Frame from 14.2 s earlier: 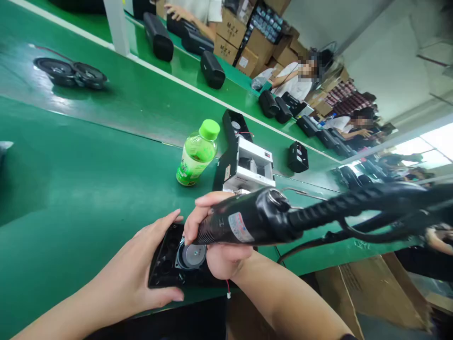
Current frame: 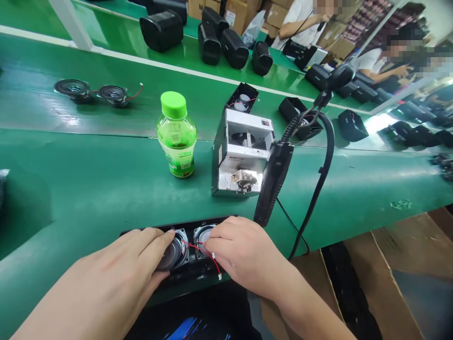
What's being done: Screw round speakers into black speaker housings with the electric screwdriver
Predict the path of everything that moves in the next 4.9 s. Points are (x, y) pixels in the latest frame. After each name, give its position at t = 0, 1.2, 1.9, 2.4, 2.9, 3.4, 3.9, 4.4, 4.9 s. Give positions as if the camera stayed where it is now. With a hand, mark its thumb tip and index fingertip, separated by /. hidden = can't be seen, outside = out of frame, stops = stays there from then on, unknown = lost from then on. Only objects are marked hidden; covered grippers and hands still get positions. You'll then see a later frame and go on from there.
black electric screwdriver: (273, 181) (273, 181) (299, 186) (332, 196) (413, 142) (420, 177) (389, 212) (378, 204) (376, 203)
black speaker housing: (190, 255) (190, 255) (190, 255) (190, 255) (190, 255) (190, 255) (199, 248) (200, 247) hidden
round silver speaker: (170, 251) (170, 250) (171, 249) (170, 248) (185, 242) (193, 238) hidden hidden hidden
round silver speaker: (207, 241) (205, 240) (212, 246) (212, 246) (212, 246) (212, 246) (236, 230) (235, 230) hidden
left hand: (150, 262)/(170, 245) (155, 255)/(174, 241) (155, 257)/(173, 243) (153, 256)/(175, 236) (169, 260)/(200, 219) (202, 244)/(212, 228) (211, 241)/(224, 233) (208, 241)/(218, 233) unknown
right hand: (209, 245)/(210, 257) (212, 253)/(209, 246) (293, 176)/(285, 166) (362, 191)/(316, 175) unknown

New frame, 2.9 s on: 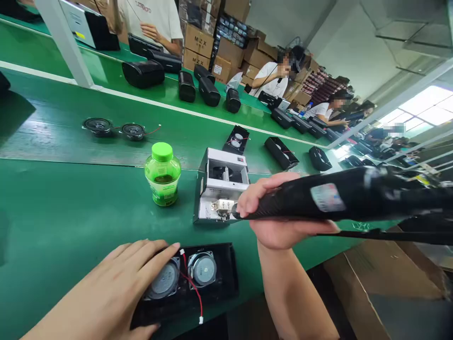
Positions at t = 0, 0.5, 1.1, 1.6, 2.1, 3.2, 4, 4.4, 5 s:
black electric screwdriver: (308, 198) (319, 218) (314, 241) (310, 234) (309, 233) (285, 239) (287, 263) (288, 262) (279, 257)
black speaker housing: (188, 279) (188, 279) (177, 285) (177, 283) hidden (176, 283) (178, 285) stops
round silver speaker: (163, 278) (171, 272) hidden hidden hidden hidden hidden hidden hidden
round silver speaker: (202, 269) (202, 269) (215, 260) (214, 260) hidden (212, 256) (211, 266) stops
left hand: (141, 303)/(180, 250) (181, 279)/(192, 260) (190, 274)/(205, 265) (188, 275)/(199, 265) unknown
right hand: (369, 236)/(270, 187) (385, 234)/(290, 185) (380, 269)/(297, 214) (305, 225)/(296, 214) (305, 225)/(293, 211) (275, 230)/(256, 219) (280, 254)/(257, 227) (267, 247)/(251, 228) (259, 250)/(241, 211)

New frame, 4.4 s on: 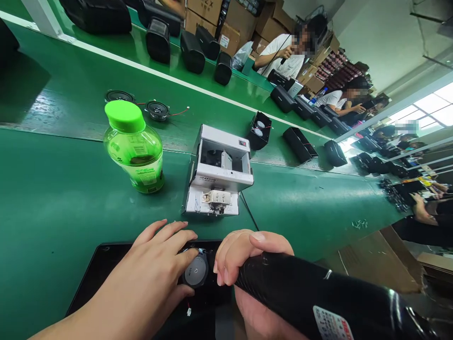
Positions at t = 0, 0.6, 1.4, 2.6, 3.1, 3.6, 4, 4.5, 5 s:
black electric screwdriver: (301, 293) (288, 284) (302, 287) hidden hidden hidden (285, 243) (335, 208) hidden
black speaker housing: (156, 283) (156, 286) (152, 287) hidden hidden (154, 281) (154, 284) (162, 278) (159, 272)
right hand: (269, 262)/(249, 238) (259, 273)/(237, 209) (287, 273)/(266, 237) unknown

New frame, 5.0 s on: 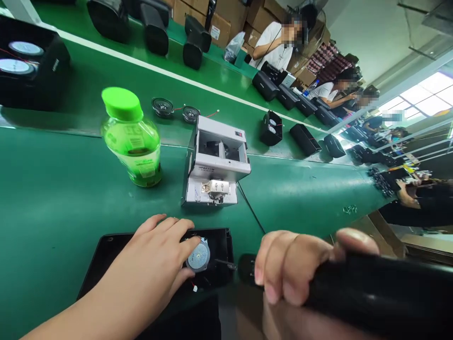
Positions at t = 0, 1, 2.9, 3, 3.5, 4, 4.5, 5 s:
black electric screwdriver: hidden (267, 326) (257, 254) (250, 250) (227, 268) (231, 259) (315, 181) hidden
black speaker housing: (163, 262) (159, 271) (170, 267) (169, 266) (169, 263) (171, 264) (176, 261) (178, 262)
left hand: (175, 260)/(195, 251) (179, 262)/(195, 252) (136, 282)/(144, 253) (137, 283)/(145, 254) (131, 277)/(150, 252) (138, 268)/(162, 244) (138, 266)/(154, 241) (137, 264)/(158, 244)

